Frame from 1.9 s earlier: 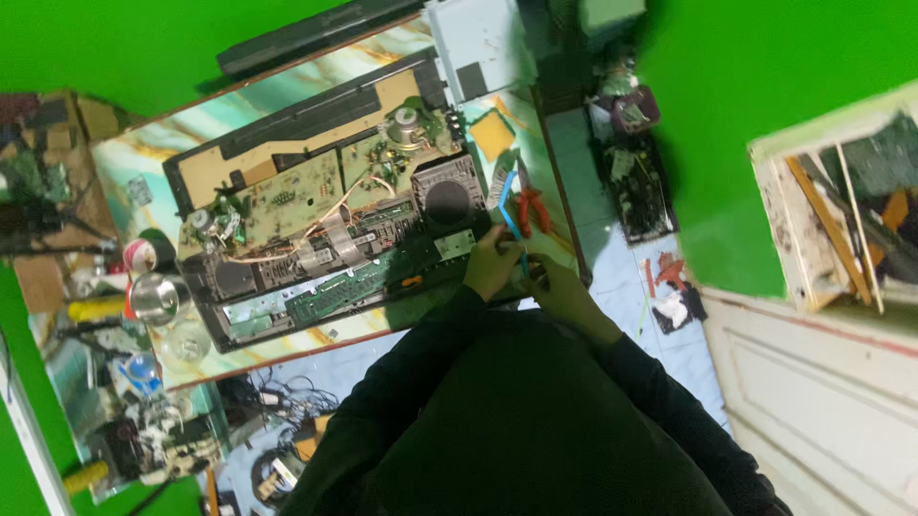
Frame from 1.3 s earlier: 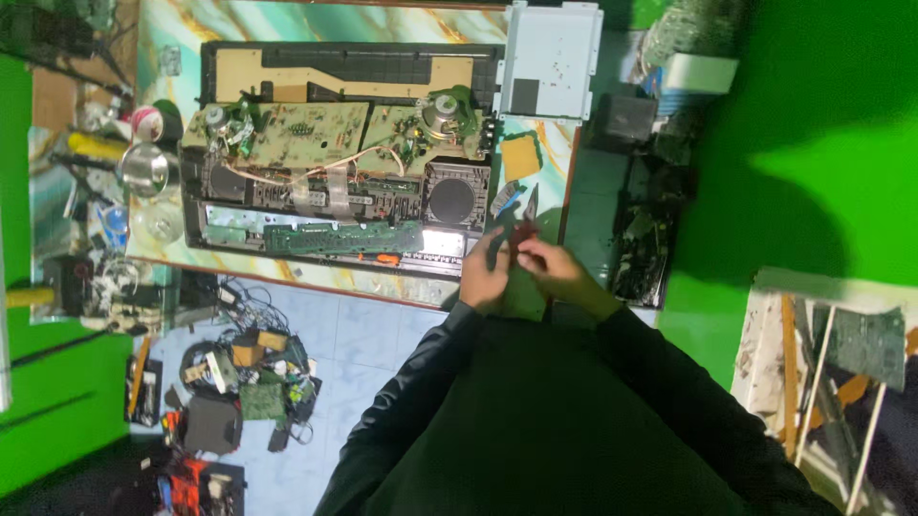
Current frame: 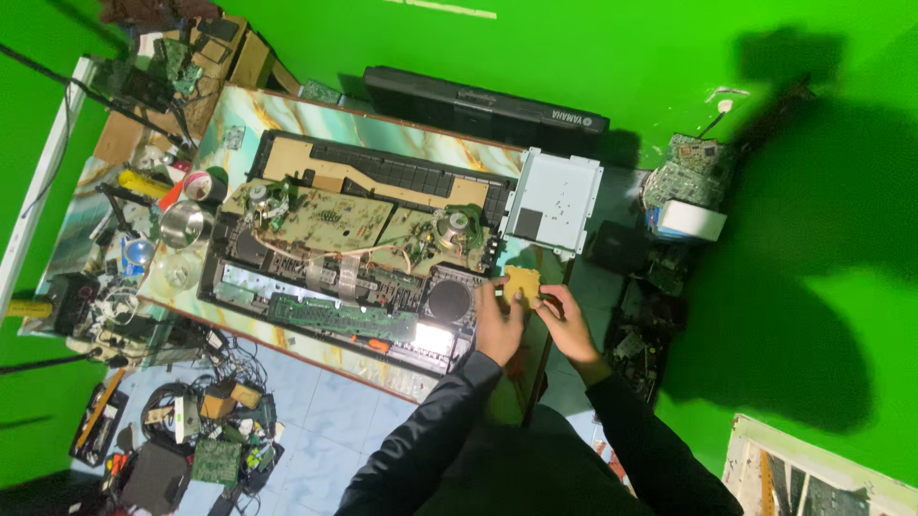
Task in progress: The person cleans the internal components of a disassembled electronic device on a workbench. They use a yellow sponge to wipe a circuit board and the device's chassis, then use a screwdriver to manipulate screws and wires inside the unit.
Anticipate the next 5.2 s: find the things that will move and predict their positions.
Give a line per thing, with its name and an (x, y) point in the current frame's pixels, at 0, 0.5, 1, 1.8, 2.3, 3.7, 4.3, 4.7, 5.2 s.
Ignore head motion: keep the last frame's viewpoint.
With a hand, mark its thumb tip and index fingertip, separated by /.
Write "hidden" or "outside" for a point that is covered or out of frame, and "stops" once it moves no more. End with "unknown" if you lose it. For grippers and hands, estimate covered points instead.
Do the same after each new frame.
yellow sponge: (522, 284) (468, 404) (310, 476) (222, 463) (228, 381) (321, 290) (308, 279) (298, 268) (289, 252)
long green and brown circuit board: (344, 318) (344, 318) (344, 318) (344, 318) (344, 318) (367, 283) (346, 271) (331, 267) (345, 265)
left hand: (517, 296)/(504, 279) (449, 387)/(446, 387) (298, 486)/(288, 466) (189, 483)/(193, 470) (208, 391)/(210, 379) (303, 272)/(288, 261) (279, 256)/(284, 254) (268, 244)/(283, 244) (268, 228)/(289, 236)
right hand: (535, 302)/(539, 286) (478, 405)/(480, 379) (330, 467)/(340, 457) (243, 461)/(255, 433) (238, 394)/(248, 368) (318, 293)/(340, 291) (311, 284)/(321, 283) (302, 276)/(314, 277) (280, 265)/(309, 261)

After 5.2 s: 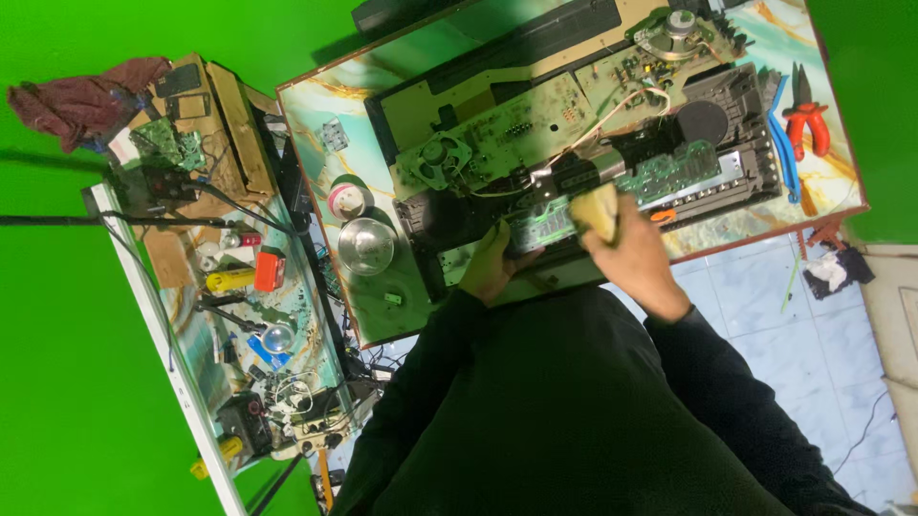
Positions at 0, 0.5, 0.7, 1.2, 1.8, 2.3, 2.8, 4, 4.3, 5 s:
yellow sponge: (597, 212) (558, 208) (511, 235) (519, 207) (512, 199) (514, 207) (510, 234) (554, 212) (551, 212) (610, 175)
long green and brown circuit board: (617, 195) (621, 203) (617, 200) (609, 212) (613, 207) (609, 202) (617, 190) (605, 195) (601, 199) (626, 178)
left hand: (501, 222)/(521, 216) (497, 220)/(528, 210) (499, 214)/(526, 200) (478, 205)/(524, 212) (482, 205)/(520, 209) (479, 206)/(513, 196) (481, 207)/(524, 205) (475, 207)/(511, 195) (508, 218)/(520, 201) (518, 214)/(527, 210)
right hand: (589, 235)/(604, 210) (541, 233)/(563, 212) (511, 251)/(526, 219) (514, 228)/(531, 194) (499, 215)/(533, 173) (514, 227)/(529, 202) (504, 253)/(522, 216) (540, 239)/(559, 196) (538, 239)/(554, 196) (595, 211)/(612, 170)

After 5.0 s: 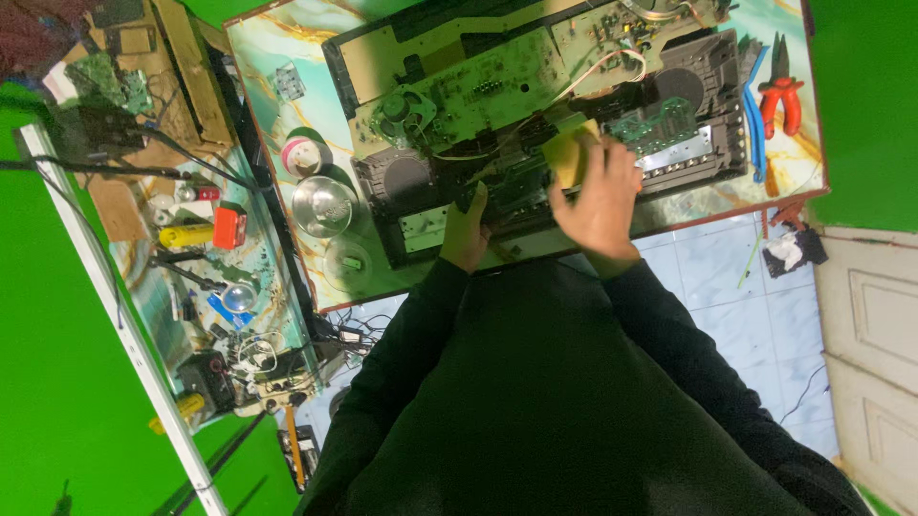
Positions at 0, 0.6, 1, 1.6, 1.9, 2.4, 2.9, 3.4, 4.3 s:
yellow sponge: (569, 153) (554, 160) (576, 156) (600, 129) (596, 128) (596, 136) (606, 143) (611, 139) (645, 137)
long green and brown circuit board: (591, 155) (580, 143) (576, 149) (582, 161) (569, 161) (561, 160) stops
left hand: (477, 189)/(488, 185) (486, 186)/(490, 170) (484, 185)/(490, 171) (476, 186)/(493, 171) (458, 199)/(468, 187) (539, 179)/(550, 167) (538, 180)/(546, 171) (535, 172)/(549, 161) (539, 164)/(551, 150)
right hand: (553, 191)/(571, 147) (552, 190)/(560, 138) (569, 188)/(585, 132) (587, 150)/(619, 100) (583, 146)/(613, 99) (581, 164)/(609, 110) (595, 168)/(621, 115) (594, 170)/(618, 113) (634, 158)/(657, 110)

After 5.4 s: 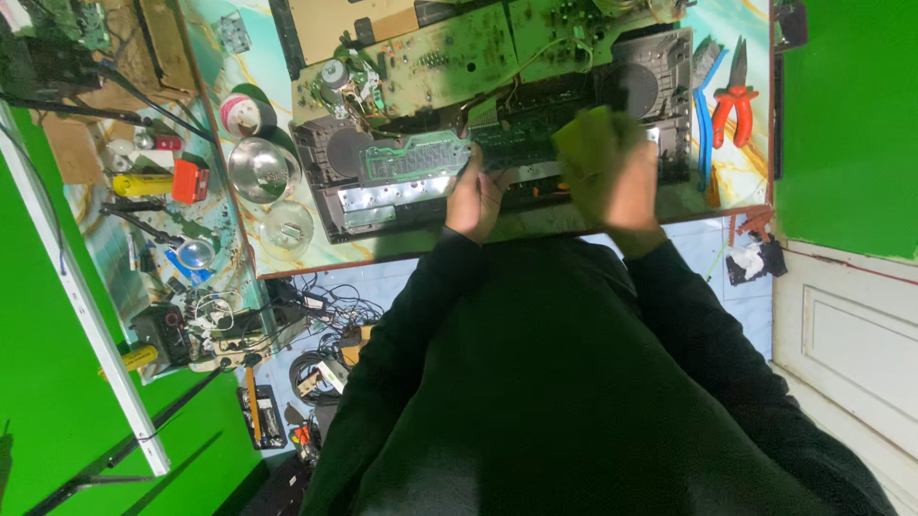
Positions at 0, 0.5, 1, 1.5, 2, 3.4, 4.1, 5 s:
yellow sponge: (585, 140) (606, 136) (538, 201) (555, 151) (486, 129) (422, 116) (399, 143) (431, 120)
long green and brown circuit board: (495, 148) (495, 155) (503, 156) (493, 135) (509, 123) (487, 122) (487, 125) (486, 118)
left hand: (475, 157)/(486, 147) (481, 158)/(480, 143) (491, 152)/(499, 144) (438, 147)/(448, 136) (452, 144)/(456, 144) (366, 140)/(416, 124) (381, 128)/(416, 123) (357, 134)/(404, 126)
right hand: (572, 164)/(599, 115) (614, 166)/(628, 105) (534, 232)/(527, 186) (547, 162)/(546, 130) (489, 157)/(480, 110) (420, 150)/(427, 105) (409, 170)/(421, 137) (428, 149)/(444, 109)

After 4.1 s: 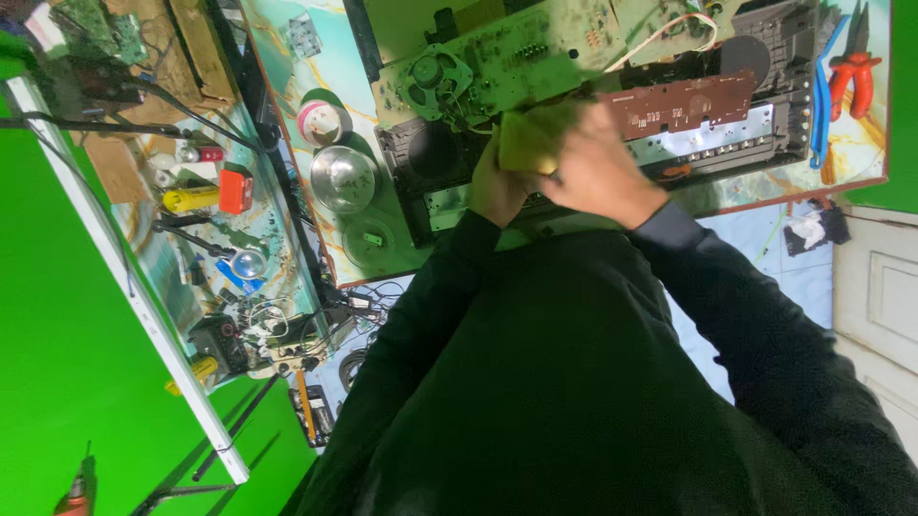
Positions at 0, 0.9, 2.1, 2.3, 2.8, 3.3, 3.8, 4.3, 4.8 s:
yellow sponge: (528, 142) (576, 115) (664, 119) (692, 110) (700, 90) (672, 96) (663, 95) (677, 101) (721, 46)
long green and brown circuit board: (624, 115) (621, 106) (620, 106) (619, 106) (616, 108) (615, 108) (606, 110) stops
left hand: (495, 125)/(535, 117) (470, 135)/(516, 120) (475, 135)/(517, 114) (474, 134)/(515, 115) (583, 132)/(594, 133) (602, 121)/(617, 120) (589, 123)/(604, 123) (580, 125)/(592, 142) (588, 125)/(602, 138)
right hand: (539, 171)/(553, 133) (570, 147)/(595, 102) (691, 119)/(671, 110) (722, 112)/(688, 103) (736, 82)/(700, 85) (682, 123)/(700, 60) (668, 118)/(683, 56) (677, 123)/(698, 60) (698, 74)/(746, 10)

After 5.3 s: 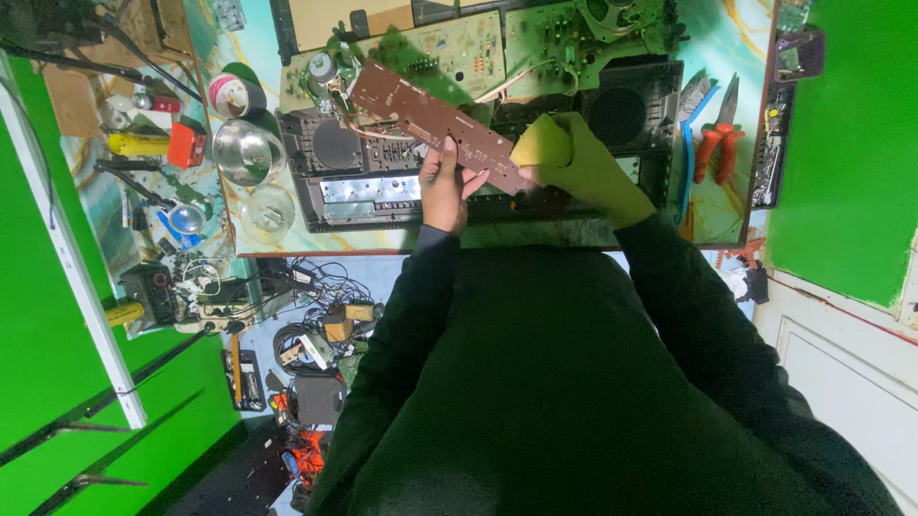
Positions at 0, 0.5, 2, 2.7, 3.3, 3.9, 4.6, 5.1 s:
yellow sponge: (542, 143) (539, 130) (572, 134) (545, 180) (575, 148) (491, 216) (455, 254) (601, 265)
long green and brown circuit board: (462, 138) (475, 118) (465, 127) (465, 130) (488, 146) (491, 166) (487, 188) (487, 188)
left hand: (448, 142)/(458, 131) (485, 157)/(505, 153) (486, 160)/(502, 151) (491, 165)/(504, 153) (502, 185)/(516, 173) (475, 231)/(460, 191) (441, 250)/(436, 231) (580, 295)/(577, 275)
right hand: (529, 173)/(549, 120) (528, 163)/(550, 101) (547, 164)/(581, 127) (547, 198)/(565, 148) (559, 167)/(589, 122) (504, 212)/(507, 198) (477, 259)/(482, 262) (631, 283)/(626, 272)

